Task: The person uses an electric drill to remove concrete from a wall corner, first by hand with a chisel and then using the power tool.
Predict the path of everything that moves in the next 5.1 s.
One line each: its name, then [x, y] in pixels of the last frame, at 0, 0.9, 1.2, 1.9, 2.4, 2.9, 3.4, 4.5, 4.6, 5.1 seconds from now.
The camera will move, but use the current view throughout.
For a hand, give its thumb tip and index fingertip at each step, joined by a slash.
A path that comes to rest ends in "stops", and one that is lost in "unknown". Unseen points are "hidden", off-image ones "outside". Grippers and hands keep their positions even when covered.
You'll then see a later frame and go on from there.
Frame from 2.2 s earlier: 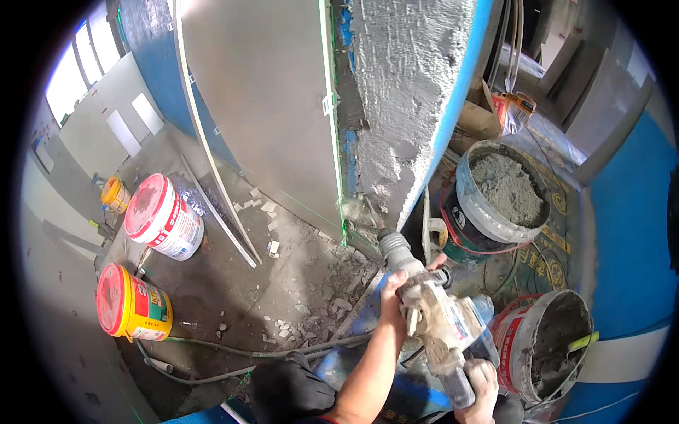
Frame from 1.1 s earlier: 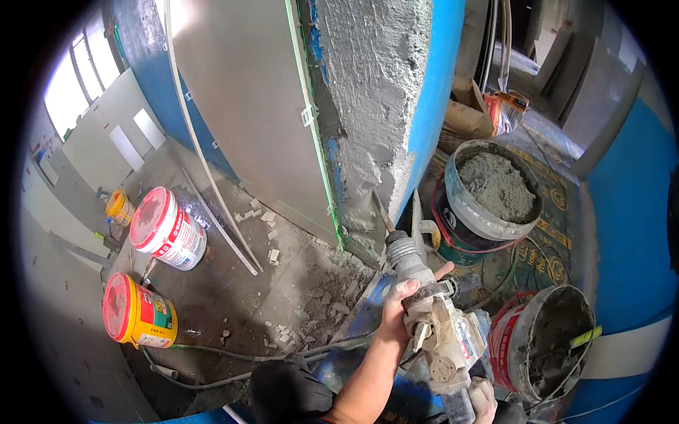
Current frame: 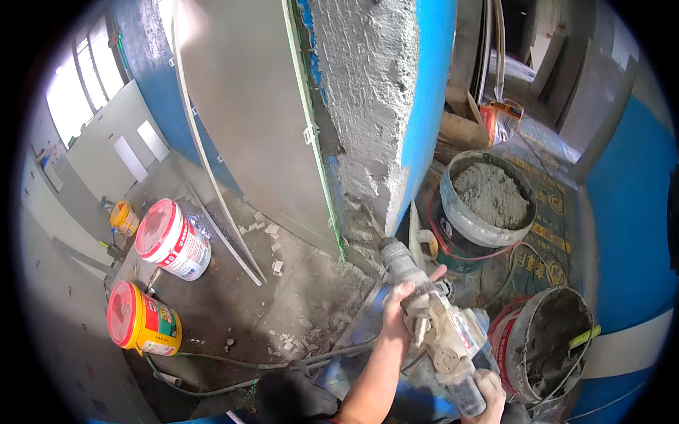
dusty electric hammer drill with chisel bit: [439, 326] [458, 318] [460, 316] [464, 322] [459, 317] [445, 326] [423, 320] [444, 337] [442, 341] [446, 324]
left hand: [410, 285]/[446, 269] [430, 277]/[449, 261] [433, 280]/[457, 261] [438, 288]/[464, 261] [426, 277]/[461, 251] [408, 282]/[456, 260] [375, 268]/[441, 252] [406, 292]/[456, 273] [409, 296]/[459, 276] [408, 284]/[457, 260]
right hand: [464, 396]/[472, 376] [486, 382]/[485, 372] [491, 377]/[494, 363] [494, 392]/[504, 369] [491, 385]/[499, 368] [462, 409]/[470, 394] [436, 412]/[441, 390] [455, 419]/[463, 396] [456, 421]/[464, 397] [469, 399]/[472, 382]

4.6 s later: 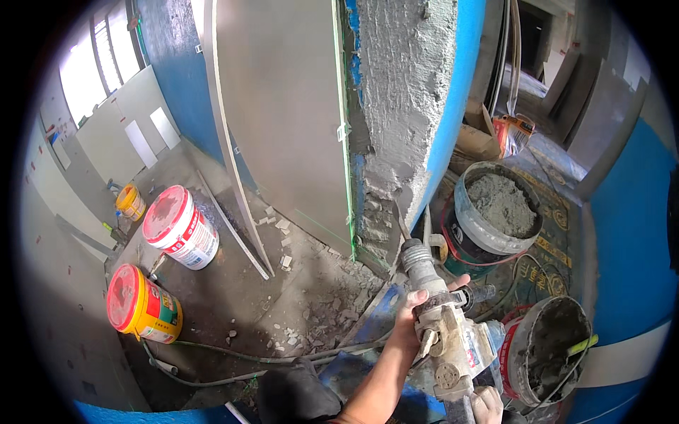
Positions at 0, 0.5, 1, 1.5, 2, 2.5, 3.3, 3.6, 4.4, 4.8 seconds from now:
dusty electric hammer drill with chisel bit: [450, 339] [454, 323] [446, 314] [434, 306] [432, 302] [432, 303] [447, 334] [447, 323] [459, 312] [462, 312]
left hand: [423, 293]/[467, 279] [423, 282]/[466, 264] [411, 274]/[457, 254] [396, 264]/[449, 247] [392, 263]/[445, 241] [388, 261]/[443, 240] [414, 291]/[457, 281] [410, 284]/[451, 275] [438, 268]/[446, 268] [435, 279]/[446, 284]
right hand: [458, 418]/[467, 394] [472, 397]/[476, 380] [461, 392]/[466, 372] [456, 385]/[461, 369] [447, 380]/[457, 361] [442, 380]/[451, 364] [459, 406]/[464, 386] [463, 396]/[467, 374] [480, 368]/[491, 348] [500, 352]/[502, 336]

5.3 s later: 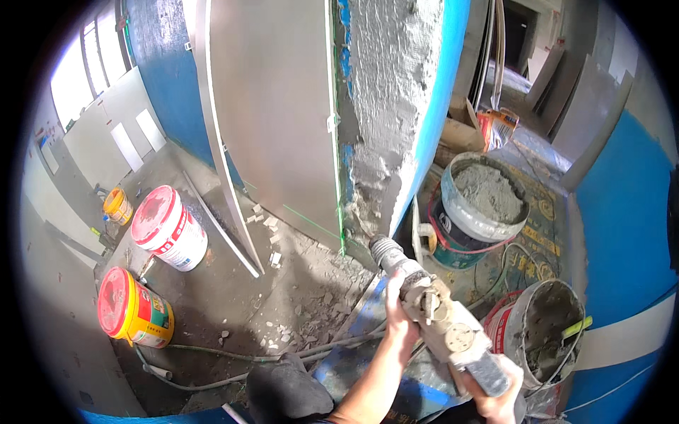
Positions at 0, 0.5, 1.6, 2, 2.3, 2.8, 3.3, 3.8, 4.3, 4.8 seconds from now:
dusty electric hammer drill with chisel bit: [440, 316] [441, 324] [429, 320] [428, 312] [423, 308] [412, 305] [420, 320] [416, 308] [415, 309] [406, 308]
left hand: [399, 270]/[423, 271] [409, 283]/[432, 289] [394, 277]/[427, 283] [391, 270]/[420, 280] [385, 267]/[414, 275] [372, 267]/[401, 273] [391, 277]/[418, 286] [381, 270]/[409, 275] [386, 268]/[404, 273] [377, 265]/[395, 270]
right hand: [463, 378]/[476, 367] [456, 374]/[468, 362] [445, 383]/[459, 359] [441, 366]/[453, 359] [437, 359]/[449, 351] [418, 359]/[431, 348] [432, 389]/[444, 363] [423, 362]/[435, 349] [424, 364]/[435, 354] [411, 361]/[422, 355]

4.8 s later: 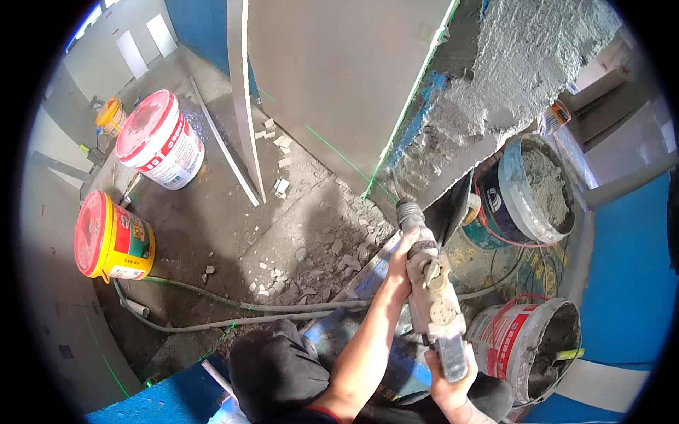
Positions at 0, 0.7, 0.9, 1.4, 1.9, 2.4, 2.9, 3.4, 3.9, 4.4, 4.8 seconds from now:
dusty electric hammer drill with chisel bit: [435, 289] [440, 279] [432, 272] [448, 291] [446, 314] [455, 337] [464, 317] [464, 304] [452, 283] [443, 281] [431, 285]
left hand: [410, 227]/[426, 237] [408, 220]/[427, 229] [397, 216]/[425, 229] [416, 233]/[438, 244] [373, 207]/[371, 219] [367, 186]/[363, 188] [420, 268]/[450, 277] [431, 251]/[472, 265] [410, 240]/[455, 242] [401, 241]/[442, 243] [391, 238]/[431, 244]
right hand: [429, 353]/[443, 349] [435, 346]/[451, 335] [433, 341]/[448, 329] [448, 357]/[462, 347] [459, 371]/[469, 355] [467, 399]/[479, 383] [475, 380]/[488, 366] [463, 382]/[489, 359] [468, 365]/[478, 336] [458, 356]/[466, 333] [439, 353]/[452, 326]

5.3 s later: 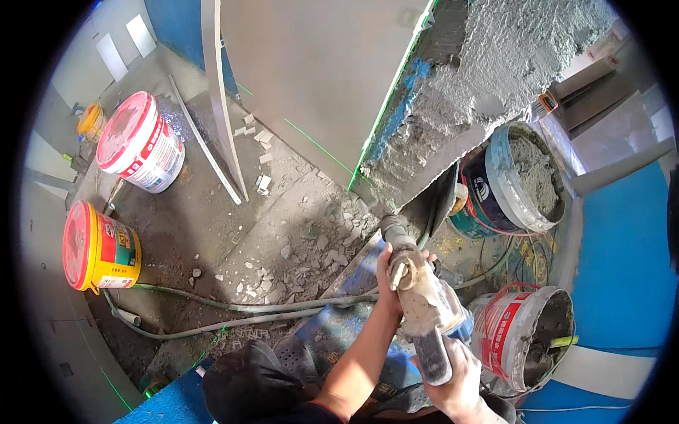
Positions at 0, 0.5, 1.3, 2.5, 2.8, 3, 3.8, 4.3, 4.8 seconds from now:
dusty electric hammer drill with chisel bit: [421, 295] [430, 298] [407, 280] [433, 296] [443, 306] [439, 299] [422, 281] [394, 269] [402, 287]
left hand: [383, 243]/[425, 253] [398, 242]/[436, 257] [376, 231]/[411, 246] [397, 249]/[434, 260] [412, 257]/[445, 269] [405, 251]/[442, 263] [385, 239]/[428, 245] [362, 233]/[397, 237] [367, 246]/[404, 250]
right hand: [416, 362]/[435, 344] [432, 381]/[458, 354] [408, 344]/[427, 328] [436, 367]/[452, 347] [443, 373]/[461, 356] [438, 363]/[455, 353] [427, 340]/[441, 328] [403, 325]/[411, 297] [408, 356]/[413, 326]

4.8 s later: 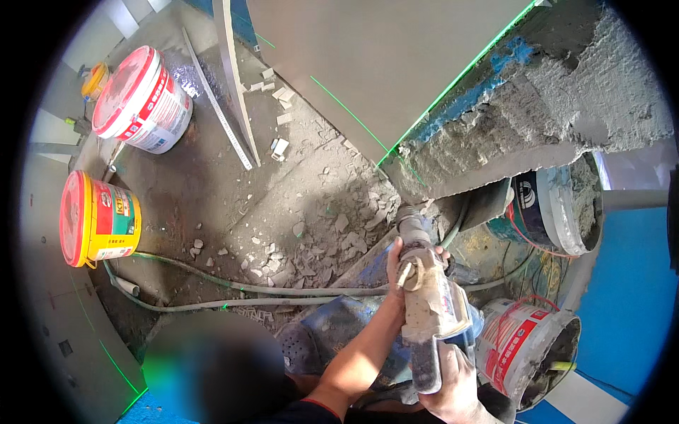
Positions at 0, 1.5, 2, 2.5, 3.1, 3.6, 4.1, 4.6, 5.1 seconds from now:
dusty electric hammer drill with chisel bit: [428, 295] [420, 268] [431, 295] [421, 282] [444, 319] [451, 303] [438, 288] [437, 284] [438, 273]
left hand: [392, 237]/[434, 250] [387, 216]/[424, 224] [392, 229]/[434, 245] [384, 218]/[424, 228] [405, 252]/[451, 265] [419, 248]/[465, 256] [403, 246]/[448, 239] [400, 250]/[429, 238] [404, 244]/[439, 227]
right hand: [423, 373]/[435, 344] [404, 337]/[418, 321] [418, 375]/[427, 350] [401, 352]/[418, 334] [424, 395]/[438, 371] [425, 390]/[436, 365] [415, 377]/[424, 350] [417, 369]/[423, 352] [424, 351]/[426, 334]

